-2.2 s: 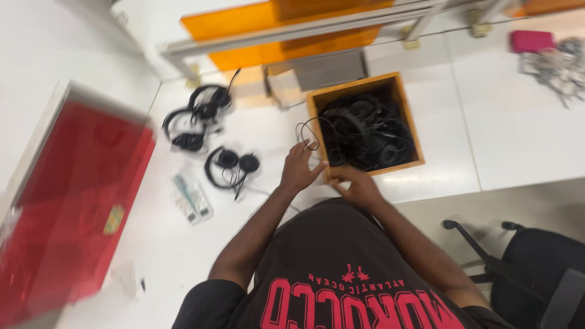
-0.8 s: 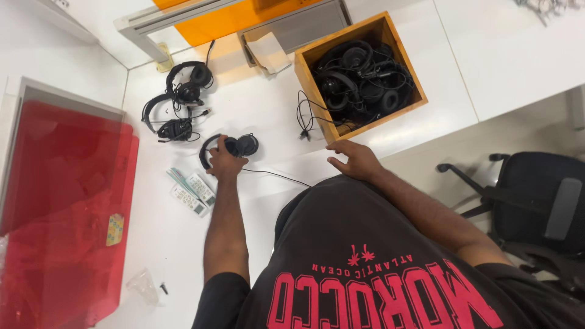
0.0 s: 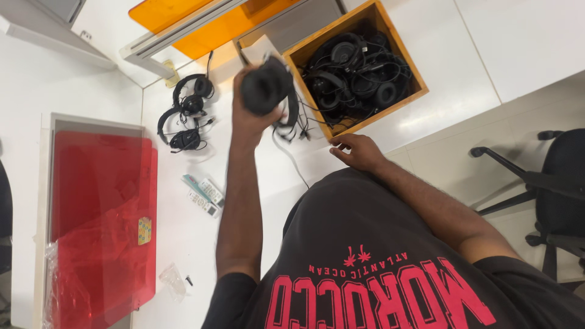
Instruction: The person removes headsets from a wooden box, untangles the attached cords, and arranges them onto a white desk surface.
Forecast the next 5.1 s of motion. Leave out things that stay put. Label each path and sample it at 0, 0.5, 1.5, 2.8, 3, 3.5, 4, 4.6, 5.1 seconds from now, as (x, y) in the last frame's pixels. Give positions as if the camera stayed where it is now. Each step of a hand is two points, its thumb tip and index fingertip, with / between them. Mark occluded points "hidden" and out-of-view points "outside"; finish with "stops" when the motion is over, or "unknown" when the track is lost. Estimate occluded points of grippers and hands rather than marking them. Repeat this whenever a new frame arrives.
black headset with round ear pads: (270, 91) (357, 50) (340, 41) stops
black headset with wide headband: (180, 131) (180, 131) (180, 131) (180, 131) (164, 124) (147, 136) (300, 48) (304, 44) (304, 44)
left hand: (281, 111)/(254, 70) (364, 78)/(366, 29) (354, 137)/(358, 140) (197, 136)/(165, 123) (196, 138)/(172, 130) (164, 147)/(146, 151) (312, 79)/(295, 55) (270, 99)/(255, 90) (208, 112)/(184, 100)
right hand: (332, 150)/(331, 141) (368, 150)/(368, 141) (359, 49)/(350, 66) (319, 133)/(331, 130) (318, 132)/(330, 129) (317, 131)/(327, 129) (317, 133)/(326, 129) (316, 131)/(325, 128) (314, 133)/(330, 126)

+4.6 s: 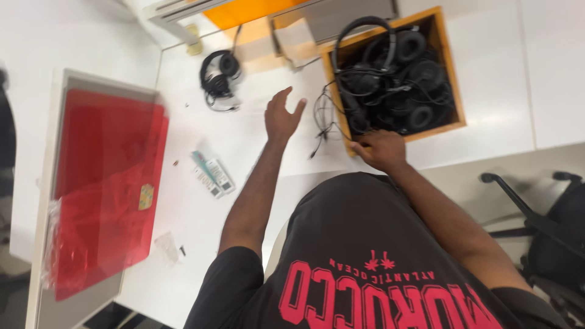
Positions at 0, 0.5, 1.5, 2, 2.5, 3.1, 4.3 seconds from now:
black headset with boom microphone: (219, 74) (218, 75) (251, 109) (387, 55) (384, 72) stops
left hand: (305, 101)/(290, 87) (231, 97)/(208, 80) (263, 128)/(255, 123) (385, 83)/(368, 56) (313, 112)/(300, 94) (317, 137)/(310, 133) (418, 111)/(430, 76)
right hand: (349, 146)/(358, 143) (345, 146)/(363, 141) (346, 145)/(359, 142) (353, 149)/(359, 144) (370, 148)/(375, 138) (380, 155)/(387, 138) (389, 154)/(394, 135)

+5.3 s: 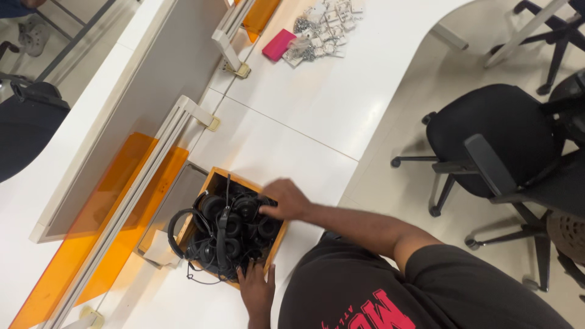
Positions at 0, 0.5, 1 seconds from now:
square wooden box: (234, 228) (207, 250) (206, 283)
left hand: (272, 265)/(261, 261) (246, 288)/(236, 283) (248, 317)/(240, 320)
right hand: (263, 213)/(261, 195) (239, 239)/(243, 212) (234, 266)/(236, 240)

